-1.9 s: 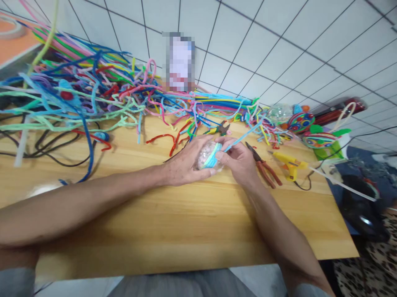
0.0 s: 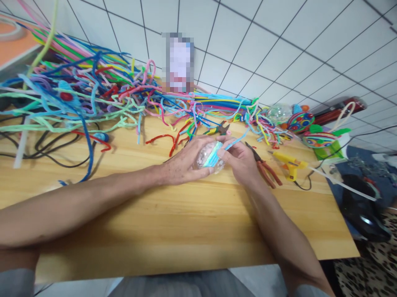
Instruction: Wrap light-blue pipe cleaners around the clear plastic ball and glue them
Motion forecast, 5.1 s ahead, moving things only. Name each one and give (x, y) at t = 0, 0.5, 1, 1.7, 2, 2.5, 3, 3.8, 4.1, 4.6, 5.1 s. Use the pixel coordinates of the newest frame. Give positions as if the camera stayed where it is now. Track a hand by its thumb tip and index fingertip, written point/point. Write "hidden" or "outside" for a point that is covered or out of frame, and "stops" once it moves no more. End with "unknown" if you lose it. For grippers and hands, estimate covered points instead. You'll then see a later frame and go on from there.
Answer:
light-blue pipe cleaner: (232, 144) (231, 145) (227, 147) (225, 147) (224, 148) (222, 149) (218, 154) (215, 156) stops
left hand: (212, 171)/(221, 140) (216, 165)/(215, 141) (212, 171)/(218, 141) (213, 170)/(217, 145) (212, 171)/(218, 144) (214, 167)/(223, 142) (214, 170)/(220, 142) (215, 173)/(221, 142) (216, 164)/(217, 142) (213, 168)/(217, 142) (212, 168)/(217, 141)
right hand: (214, 152)/(220, 150) (215, 152)/(220, 150) (218, 150)/(222, 150) (215, 151)/(219, 150) (215, 151)/(219, 151) (215, 150)/(218, 151) (220, 150)/(225, 152) (217, 149)/(225, 151) (216, 149)/(221, 151) (218, 150)/(222, 152) (215, 150)/(220, 142)

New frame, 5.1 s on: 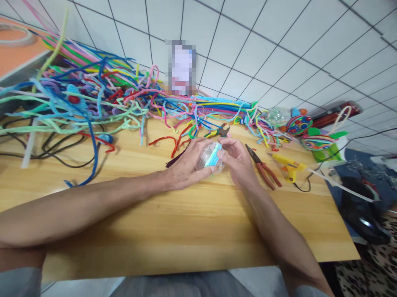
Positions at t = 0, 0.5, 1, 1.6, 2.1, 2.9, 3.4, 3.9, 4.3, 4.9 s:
yellow hot glue gun: (290, 166) (290, 166) (290, 166) (290, 166) (290, 166) (290, 166) (276, 168) (258, 172) (240, 175) (240, 177)
right hand: (216, 152)/(221, 144) (213, 156)/(215, 145) (217, 158)/(217, 146) (217, 157)/(217, 147) (216, 157)/(217, 147) (276, 178)/(277, 177) unknown

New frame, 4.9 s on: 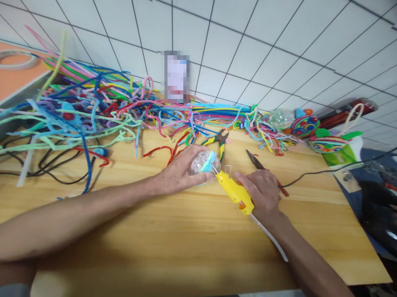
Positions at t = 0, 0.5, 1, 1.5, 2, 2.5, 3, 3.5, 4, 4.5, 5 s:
right hand: (238, 190)/(235, 172) (239, 199)/(234, 171) (238, 195)/(233, 172) (239, 193)/(234, 172) (237, 191)/(231, 174) (237, 193)/(232, 174) (238, 191)/(233, 172) (236, 199)/(231, 174) (236, 193)/(231, 175) (236, 202)/(231, 178) (236, 198)/(231, 175)

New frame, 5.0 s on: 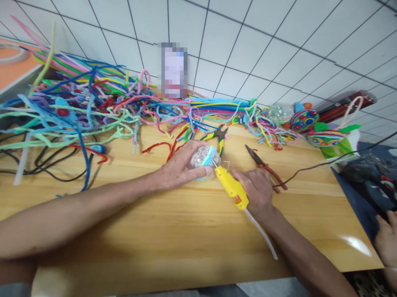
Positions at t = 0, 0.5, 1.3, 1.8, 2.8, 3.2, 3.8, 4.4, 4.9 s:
yellow hot glue gun: (232, 187) (242, 183) stops
right hand: (236, 192)/(230, 170) (237, 180)/(232, 172) (234, 182)/(232, 177) (235, 181)/(234, 178) stops

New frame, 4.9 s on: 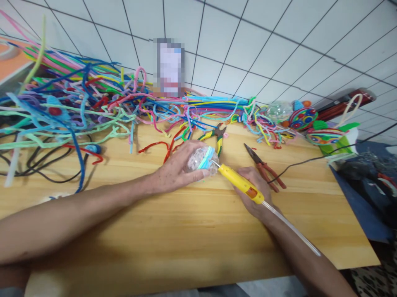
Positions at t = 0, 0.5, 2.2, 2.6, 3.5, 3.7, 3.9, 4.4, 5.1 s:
yellow hot glue gun: (241, 184) (241, 186) (312, 164) stops
red-handled needle-nose pliers: (262, 166) (262, 166) (262, 166) (262, 166) (230, 176) (229, 176) stops
right hand: (233, 182)/(233, 179) (232, 183)/(232, 182) (303, 174)/(310, 178) (270, 174)/(276, 170) (235, 182)/(233, 174) (235, 184)/(232, 176) (235, 185)/(230, 176) stops

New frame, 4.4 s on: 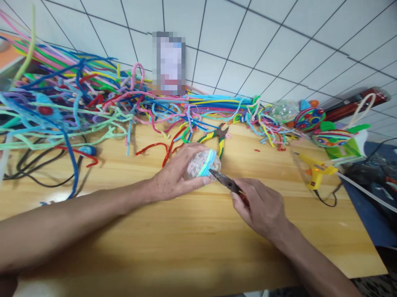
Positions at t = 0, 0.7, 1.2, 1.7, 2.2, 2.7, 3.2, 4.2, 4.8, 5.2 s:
left hand: (207, 180)/(210, 151) (207, 179)/(210, 150) (207, 179)/(211, 150) (208, 186)/(211, 149) (206, 180)/(211, 150) (205, 177)/(208, 151) (204, 176)/(208, 151) (204, 184)/(211, 150) (202, 184)/(210, 149) (205, 193)/(210, 145)

